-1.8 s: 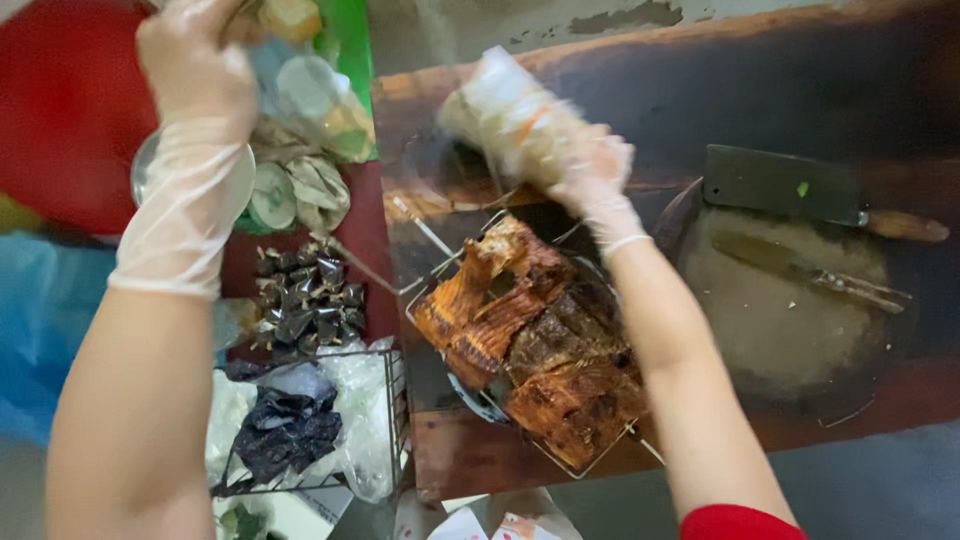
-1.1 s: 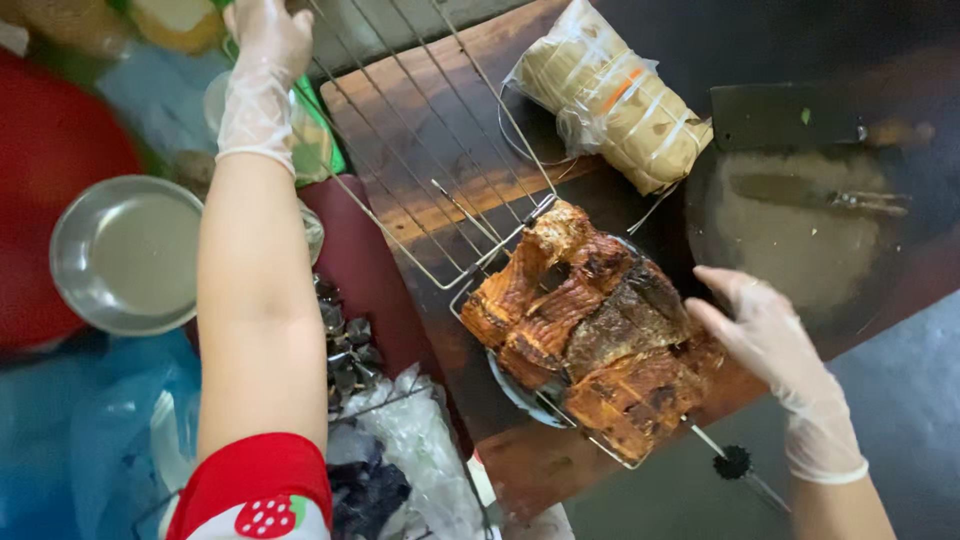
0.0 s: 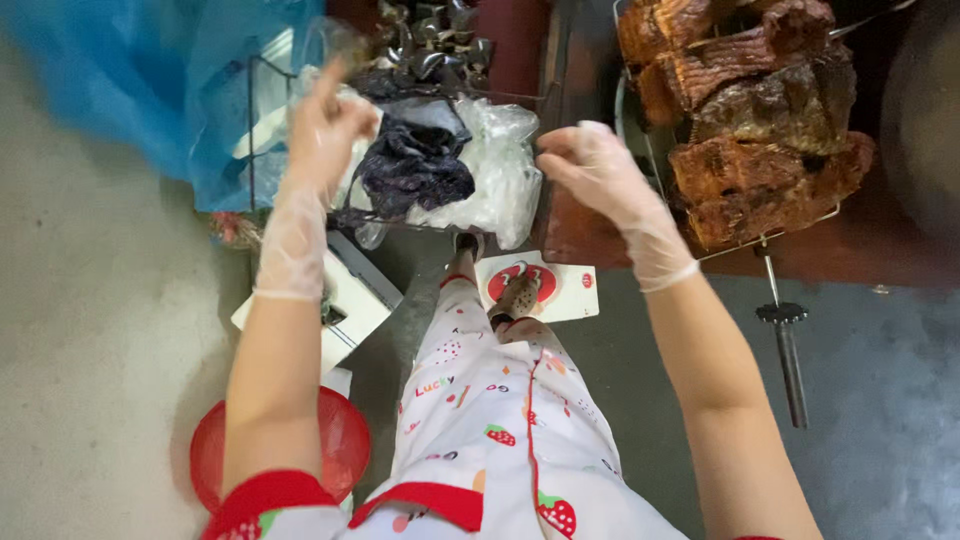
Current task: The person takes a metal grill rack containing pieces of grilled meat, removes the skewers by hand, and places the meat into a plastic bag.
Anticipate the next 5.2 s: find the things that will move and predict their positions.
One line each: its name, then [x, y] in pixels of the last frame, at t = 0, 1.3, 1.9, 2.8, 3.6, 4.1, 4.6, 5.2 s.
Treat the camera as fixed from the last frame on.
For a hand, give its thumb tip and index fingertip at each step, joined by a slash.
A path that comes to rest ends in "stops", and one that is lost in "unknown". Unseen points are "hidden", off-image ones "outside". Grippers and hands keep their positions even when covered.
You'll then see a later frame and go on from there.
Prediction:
clear plastic bag: hidden [452, 167] [438, 164] [537, 180] [394, 239] [474, 258] [667, 340] [956, 394]
left hand: [365, 106]/[350, 68] [398, 187]/[401, 184] [407, 188]/[405, 176] [487, 126]/[494, 134] [312, 287]/[327, 253] [495, 251]/[495, 238] [506, 256]/[516, 217] [929, 368]/outside
right hand: [543, 162]/[545, 147] [443, 187]/[446, 180] [435, 178]/[430, 174] [637, 120]/[644, 130] [508, 224]/[503, 222] [491, 243]/[490, 243] [894, 385]/[896, 422] outside

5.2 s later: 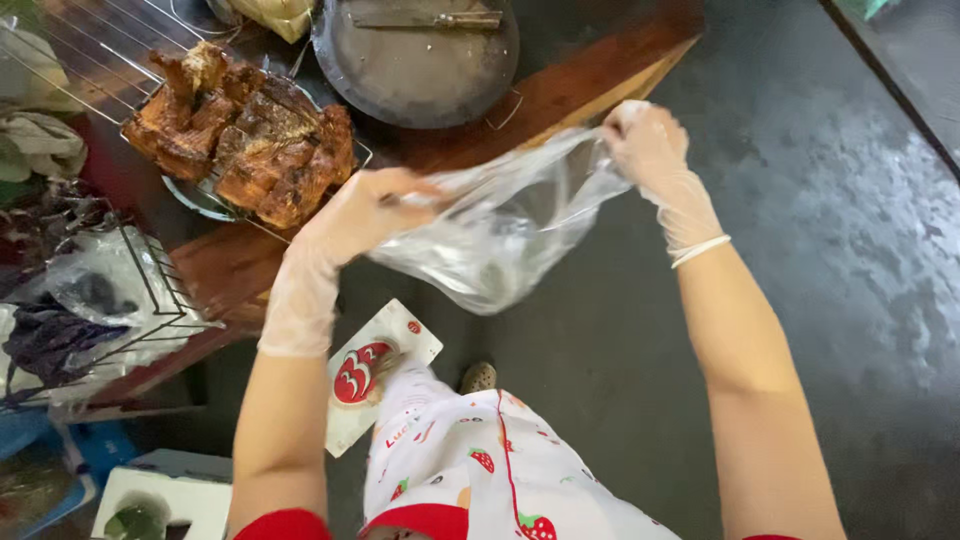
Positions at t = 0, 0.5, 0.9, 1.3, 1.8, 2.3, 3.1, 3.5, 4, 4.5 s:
clear plastic bag: [502, 218] [405, 46] outside outside outside outside outside outside outside outside
left hand: [414, 208]/[430, 167] [377, 97]/[321, 26] [416, 11]/outside outside outside outside outside outside outside outside
right hand: [588, 141]/[601, 138] [553, 73]/[556, 85] [569, 77]/[577, 80] outside outside outside outside outside outside outside

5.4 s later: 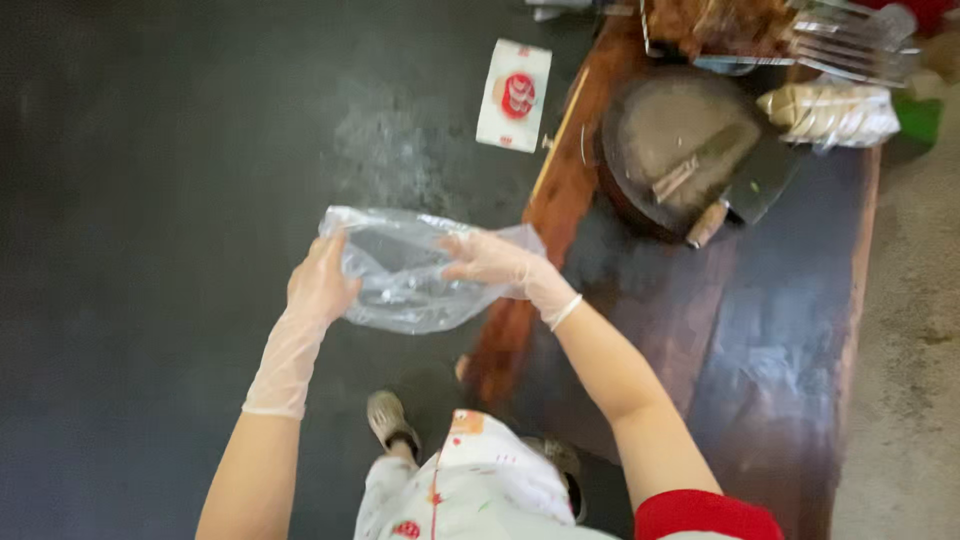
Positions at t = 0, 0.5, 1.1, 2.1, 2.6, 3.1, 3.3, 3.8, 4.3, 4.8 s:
clear plastic bag: [420, 270] [390, 156] outside outside outside outside outside outside outside outside
long piece of grilled meat: hidden hidden outside outside outside [708, 12] [732, 9] outside outside outside
left hand: [356, 273]/[345, 218] [355, 158]/[353, 119] outside outside outside outside outside outside outside outside
right hand: [450, 270]/[442, 237] [407, 153]/[402, 130] [587, 37]/[574, 41] [602, 85]/[605, 105] [610, 87]/[612, 98] [712, 64]/[717, 81] [731, 60]/[725, 81] [749, 57]/[741, 79] [745, 62]/[743, 76] outside/[831, 4]

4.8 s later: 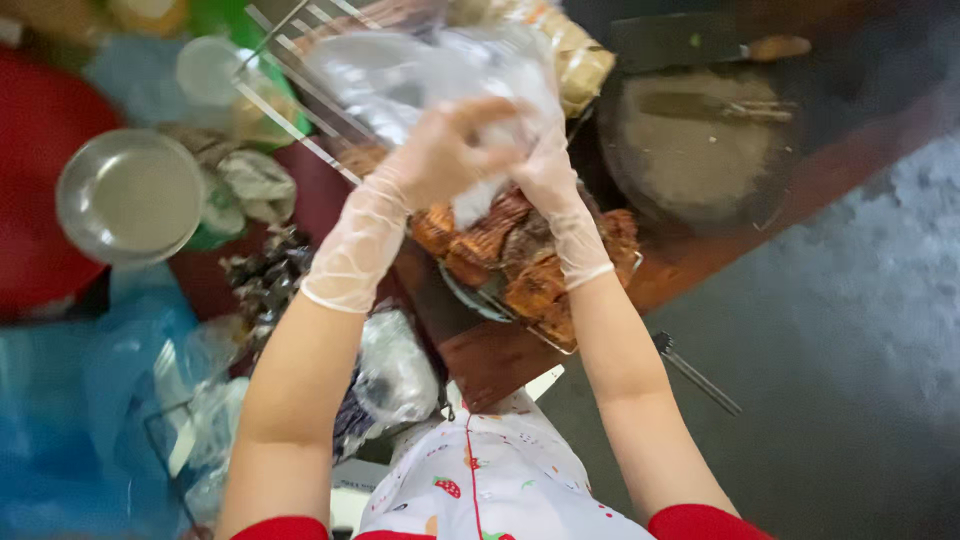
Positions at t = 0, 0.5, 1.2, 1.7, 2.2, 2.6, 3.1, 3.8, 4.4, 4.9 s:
clear plastic bag: [435, 90] [688, 39] [675, 54] stops
long piece of grilled meat: [435, 225] [435, 225] [420, 173] [435, 146] [441, 142] [444, 141] [442, 149] [441, 157] [432, 163] [430, 166]
left hand: [502, 133]/[506, 83] [473, 96]/[461, 65] [437, 178]/[404, 166] [449, 158]/[422, 137] [471, 139]/[440, 102] [474, 134]/[455, 110] [467, 132]/[456, 109] [457, 140]/[446, 111] [447, 164]/[430, 150] [449, 168]/[427, 144]
right hand: [487, 160]/[516, 109] [672, 70]/[691, 62] [529, 118]/[528, 118] [473, 163]/[477, 114] [468, 170]/[482, 123] [468, 160]/[482, 127] [474, 163]/[484, 126] [473, 155]/[482, 129] [463, 167]/[444, 140] [454, 167]/[445, 125]

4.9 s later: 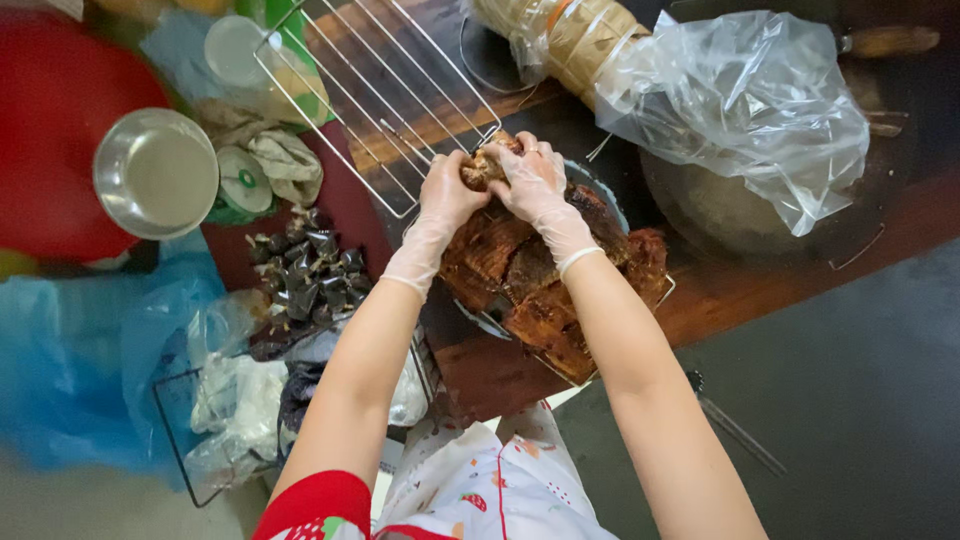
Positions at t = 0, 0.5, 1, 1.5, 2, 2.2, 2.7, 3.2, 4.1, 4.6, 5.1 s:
left hand: [487, 191]/[469, 165] [486, 194]/[464, 175] [485, 194]/[460, 171] [489, 191]/[463, 177] [485, 193]/[463, 179] [485, 197]/[462, 181] [484, 203]/[460, 184] [478, 205]/[453, 183] [477, 194]/[464, 162] [475, 215]/[481, 188] [483, 221]/[477, 196]
right hand: [491, 192]/[488, 150] [494, 186]/[488, 151] [490, 185]/[486, 146] [487, 190]/[490, 148] [489, 189]/[492, 147] [490, 190]/[493, 147] [491, 192]/[494, 149] [497, 190]/[500, 150] [501, 225]/[505, 196] [500, 228]/[492, 202] [503, 230]/[509, 189]

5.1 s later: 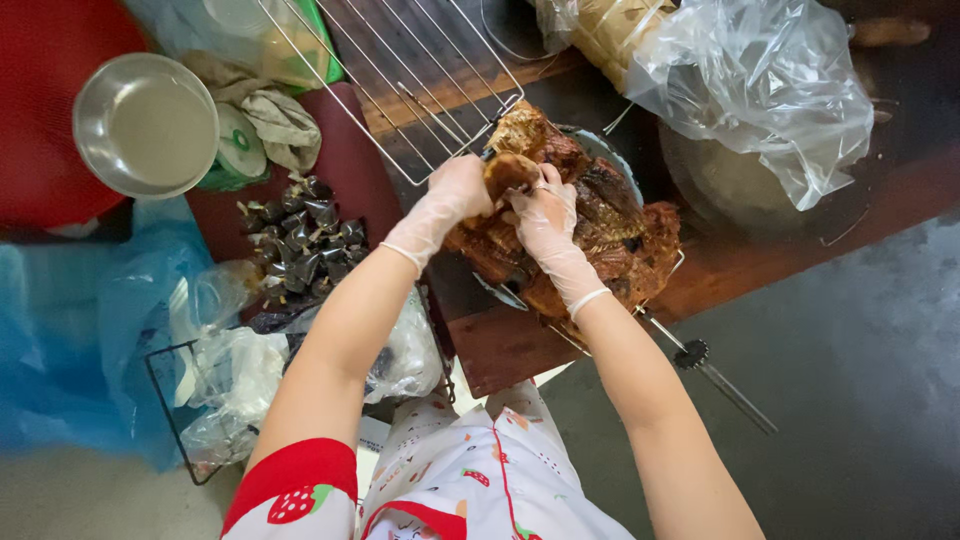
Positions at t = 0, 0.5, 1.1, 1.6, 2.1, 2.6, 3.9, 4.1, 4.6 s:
clear plastic bag: [759, 90] [759, 90] [759, 90] [797, 151] [789, 145] [758, 215] outside outside outside
long piece of grilled meat: [489, 189] [439, 201] [609, 195] [684, 204] [756, 261] [722, 263] outside outside outside
left hand: [492, 212]/[485, 187] [460, 210]/[458, 191] [620, 178]/[602, 173] [720, 138]/[712, 126] [769, 84]/[778, 85] [938, 271]/outside [917, 220]/[906, 184] [730, 235]/[717, 217] [554, 252]/[542, 233]
right hand: [511, 222]/[517, 180] [509, 230]/[511, 202] [630, 215]/[625, 190] [718, 196]/[700, 204] [810, 248]/[795, 228] [833, 239]/[811, 209] outside outside/[959, 166] [657, 238]/[648, 227]

